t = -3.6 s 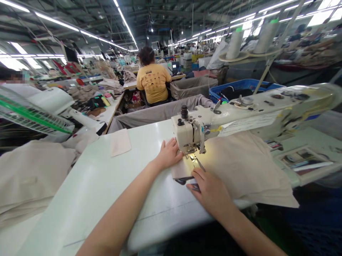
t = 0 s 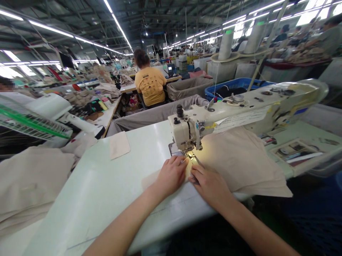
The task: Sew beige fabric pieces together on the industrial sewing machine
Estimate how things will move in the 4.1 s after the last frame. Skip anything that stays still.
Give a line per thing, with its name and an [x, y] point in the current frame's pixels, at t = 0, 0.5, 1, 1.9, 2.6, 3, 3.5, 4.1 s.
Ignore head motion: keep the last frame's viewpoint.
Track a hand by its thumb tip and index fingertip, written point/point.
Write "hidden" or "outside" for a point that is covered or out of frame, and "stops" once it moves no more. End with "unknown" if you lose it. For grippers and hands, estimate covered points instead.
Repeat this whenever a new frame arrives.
beige fabric piece: [165, 179] [166, 178] [166, 177] [162, 158] [162, 159] [160, 188] [168, 176] [165, 179]
left hand: [183, 171]/[188, 165] [183, 170]/[189, 162] [190, 182]/[194, 178] [183, 161]/[188, 158] [181, 162]/[185, 155] [172, 174]/[176, 171] [154, 172]/[150, 173] [189, 177]/[191, 168]
right hand: [193, 178]/[192, 178] [193, 177]/[192, 177] [195, 182]/[190, 174] [191, 178]/[187, 171] [193, 180]/[188, 172] [194, 178]/[191, 173] [206, 191]/[188, 182] [206, 188]/[191, 181]

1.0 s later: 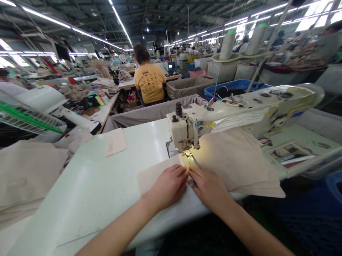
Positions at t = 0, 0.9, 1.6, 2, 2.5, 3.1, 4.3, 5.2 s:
beige fabric piece: [162, 176] [159, 157] [159, 158] [156, 187] [164, 175] [161, 178] [162, 170] [160, 153]
left hand: [186, 181]/[190, 177] [180, 160]/[185, 157] [178, 161]/[182, 154] [168, 173]/[173, 170] [151, 171]/[146, 172] [185, 176]/[187, 167] [184, 173]/[188, 165] [180, 161]/[184, 158]
right hand: [191, 181]/[187, 173] [187, 177]/[184, 170] [189, 179]/[185, 171] [190, 178]/[187, 172] [202, 190]/[184, 181] [202, 188]/[187, 180] [196, 177]/[187, 173] [192, 173]/[183, 167]

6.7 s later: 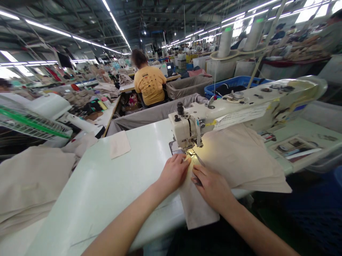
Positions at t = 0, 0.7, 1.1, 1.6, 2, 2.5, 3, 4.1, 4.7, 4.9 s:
beige fabric piece: [194, 193] [193, 190] [191, 188] [185, 165] [184, 163] [183, 162] [162, 159] hidden hidden hidden
beige fabric piece: [238, 156] [238, 156] [238, 156] [238, 156] [238, 156] [238, 156] [238, 156] [235, 160] [174, 182] [169, 179]
left hand: [185, 168]/[191, 162] [185, 166]/[190, 159] [193, 188]/[198, 181] [185, 168]/[189, 165] [188, 180]/[193, 170] [190, 183]/[191, 169] [167, 181]/[173, 173] [216, 189]/[223, 186] [145, 198]/[150, 199] [144, 191]/[147, 196]
right hand: [196, 179]/[191, 174] [196, 177]/[190, 170] [203, 187]/[195, 178] [193, 171]/[191, 170] [205, 181]/[200, 178] [204, 181]/[199, 178] [205, 182]/[199, 180] [234, 188]/[235, 181] [216, 253]/[194, 187] [192, 189]/[192, 168]

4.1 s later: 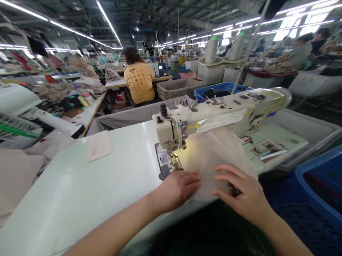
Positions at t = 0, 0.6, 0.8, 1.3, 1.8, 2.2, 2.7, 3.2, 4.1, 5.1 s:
beige fabric piece: [216, 162] [156, 185] [151, 182] [153, 190] [154, 194] [155, 195] [157, 195] [154, 194] [151, 194] [154, 184]
left hand: [197, 190]/[204, 187] [123, 205]/[130, 205] [123, 197]/[127, 202] [124, 194]/[126, 206] [121, 201]/[114, 189] [123, 205]/[131, 198] [123, 205]/[131, 197] [123, 203]/[131, 198] [125, 198]/[130, 198] [131, 180]/[136, 181]
right hand: [213, 190]/[214, 182] outside/[176, 190] [174, 192]/[176, 171] [172, 190]/[172, 190] [172, 188]/[172, 187] [171, 189]/[173, 189] [173, 190]/[174, 189] [172, 185]/[172, 180] [174, 181]/[172, 182] [176, 182]/[175, 181]

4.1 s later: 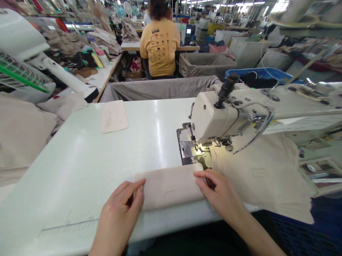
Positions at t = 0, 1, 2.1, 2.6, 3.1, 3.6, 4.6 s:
beige fabric piece: [170, 187] [173, 175] [189, 146] [189, 144] [187, 143] [185, 129] [169, 168]
left hand: [142, 188]/[146, 185] [148, 165]/[152, 166] [189, 140]/[192, 134] [189, 140]/[192, 133] [195, 168]/[197, 168] [194, 156]/[198, 156] [199, 187]/[202, 180]
right hand: [199, 180]/[194, 178] [200, 180]/[197, 178] [199, 176]/[197, 173] [198, 175]/[197, 172] [200, 177]/[196, 167] [197, 164]/[193, 157] [208, 182]/[200, 171]

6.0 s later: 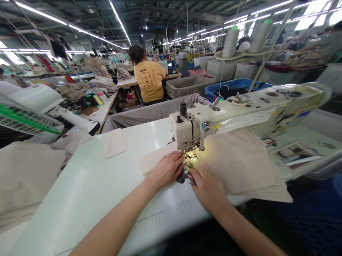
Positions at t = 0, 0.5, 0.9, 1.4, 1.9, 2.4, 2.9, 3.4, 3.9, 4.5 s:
beige fabric piece: [160, 157] [160, 157] [160, 158] [158, 177] [158, 192] [163, 182] [162, 179] [167, 177] [165, 175] [164, 167]
left hand: [183, 165]/[188, 160] [183, 164]/[186, 159] [183, 164]/[187, 160] [183, 181]/[185, 170] [168, 182]/[177, 178] [147, 179]/[142, 181] [190, 179]/[190, 168] [192, 171]/[190, 162] [191, 171]/[191, 161] [190, 182]/[193, 177]
right hand: [193, 178]/[189, 174] [193, 179]/[189, 175] [192, 178]/[190, 175] [195, 179]/[191, 174] [201, 181]/[196, 176] [204, 192]/[188, 184] [204, 187]/[192, 185] [205, 181]/[192, 176] [204, 180]/[192, 177] [201, 179]/[191, 174]

